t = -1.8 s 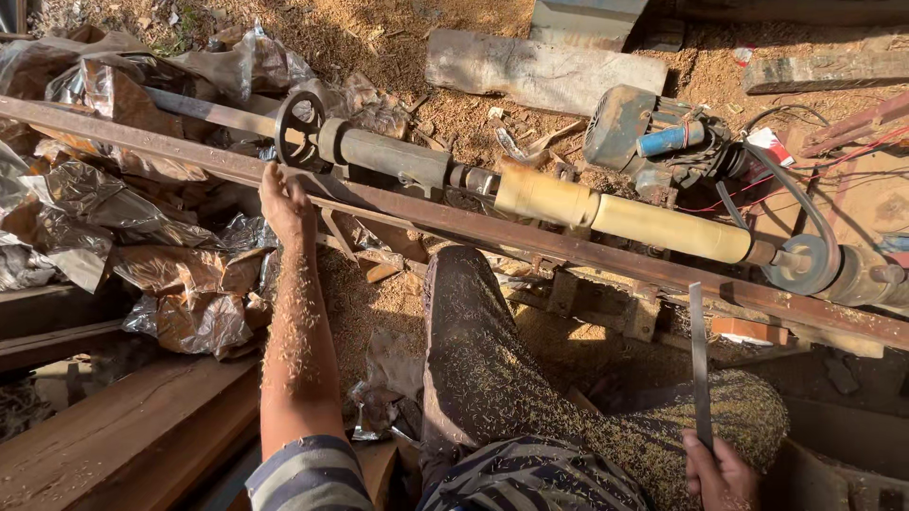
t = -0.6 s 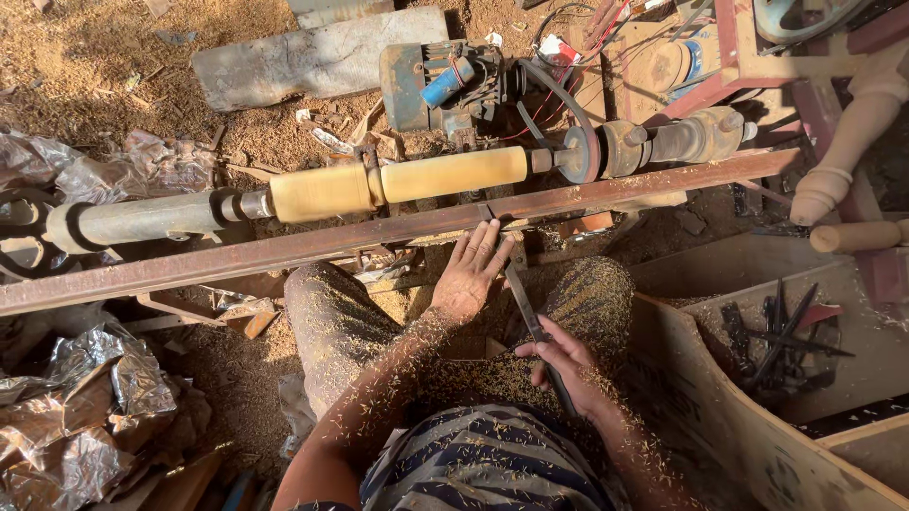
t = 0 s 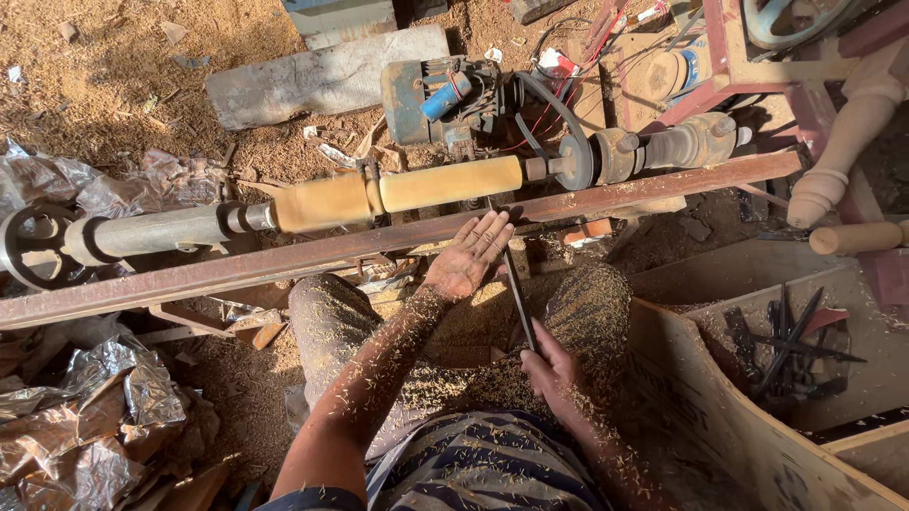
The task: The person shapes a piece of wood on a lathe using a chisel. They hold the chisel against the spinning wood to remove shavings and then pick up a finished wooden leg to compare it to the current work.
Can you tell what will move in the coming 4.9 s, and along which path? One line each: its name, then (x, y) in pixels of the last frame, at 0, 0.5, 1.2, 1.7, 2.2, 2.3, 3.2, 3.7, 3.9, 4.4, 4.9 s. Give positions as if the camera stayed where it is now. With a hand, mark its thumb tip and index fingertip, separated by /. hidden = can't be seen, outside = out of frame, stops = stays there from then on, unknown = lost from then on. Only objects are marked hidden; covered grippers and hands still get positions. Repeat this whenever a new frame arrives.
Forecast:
right hand: (527, 353)/(532, 317) (524, 346)/(526, 315) (523, 342)/(527, 313) (525, 341)/(529, 313) (527, 340)/(530, 313) (525, 341)/(529, 314) (534, 342)/(536, 313) (535, 338)/(537, 311) (537, 338)/(539, 309) (542, 337)/(543, 308) (549, 336)/(546, 308)

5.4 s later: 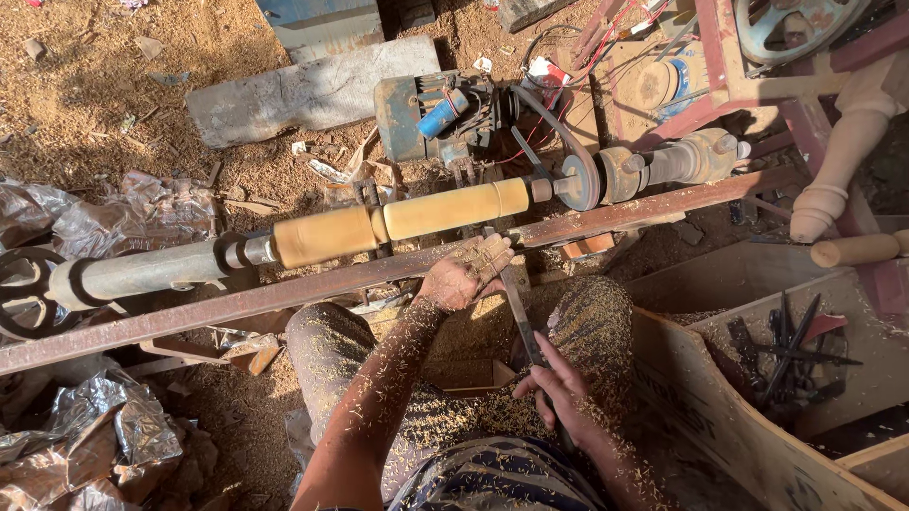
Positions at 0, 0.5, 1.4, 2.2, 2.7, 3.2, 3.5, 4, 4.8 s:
dark flat steel chisel: (523, 324) (514, 320) (512, 320) (526, 324) (679, 331) (821, 399) (794, 377) stops
pointed grey steel chisel: hidden hidden hidden hidden hidden hidden hidden (771, 329) (507, 300)
left hand: (505, 286)/(512, 248) (484, 276)/(505, 245) (476, 287)/(494, 264) (456, 286)/(482, 244) (487, 332)/(480, 319) (459, 338)/(451, 324) (464, 339)/(454, 327) (501, 344)/(506, 328) (476, 291)/(501, 259)
right hand: (540, 366)/(536, 337) (526, 369)/(528, 335) (521, 366)/(526, 330) (527, 364)/(537, 330) (645, 347)/(634, 345) (812, 373)/(812, 384) (819, 374)/(816, 379) (734, 340)/(721, 338) (526, 356)/(528, 333)

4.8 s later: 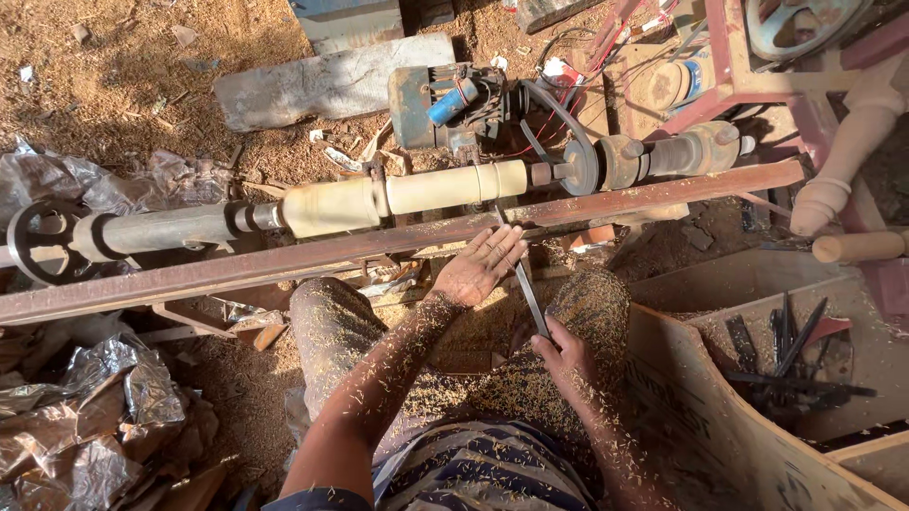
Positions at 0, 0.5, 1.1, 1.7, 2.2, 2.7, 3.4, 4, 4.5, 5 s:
pointed grey steel chisel: (524, 282) (543, 300) (545, 280) (543, 278) (538, 280) (540, 278) (525, 272) (534, 271) (528, 281) (535, 279)
left hand: (495, 271)/(523, 241) (510, 263)/(533, 229) (520, 254)/(537, 225) (514, 250)/(537, 227) (514, 252)/(534, 229) (493, 220)/(521, 215) (511, 248)/(532, 217) (514, 243)/(533, 218) (511, 245)/(527, 217) (516, 251)/(531, 220)
right hand: (538, 338)/(542, 318) (552, 336)/(554, 307) (565, 324)/(561, 297) (560, 324)/(558, 297) (554, 328)/(554, 301) (558, 323)/(557, 296) (533, 318)/(540, 295) (538, 317)/(541, 291) (527, 327)/(531, 302) (538, 327)/(544, 298)

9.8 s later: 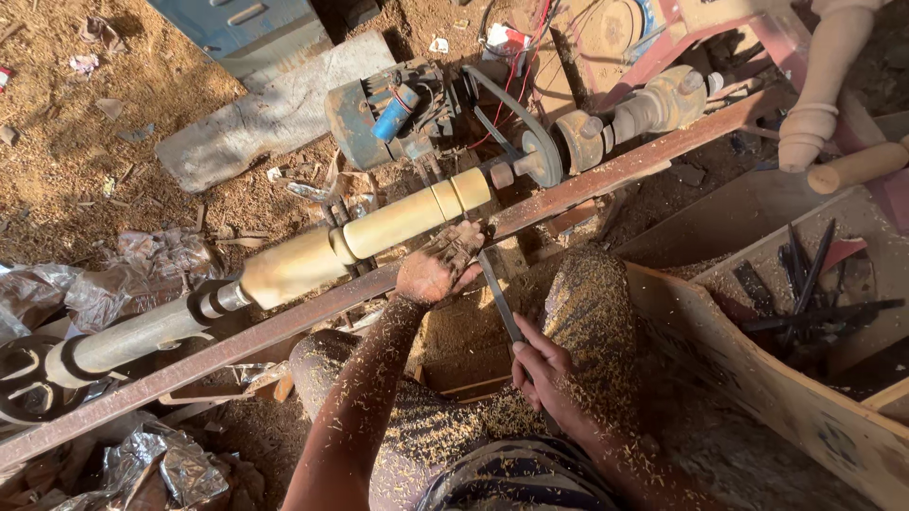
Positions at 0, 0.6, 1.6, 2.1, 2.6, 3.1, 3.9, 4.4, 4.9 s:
left hand: (478, 266)/(478, 233) (478, 274)/(481, 238) (451, 248)/(475, 235) (480, 274)/(484, 236) (477, 274)/(490, 248) (473, 259)/(477, 226) (475, 269)/(478, 235) stops

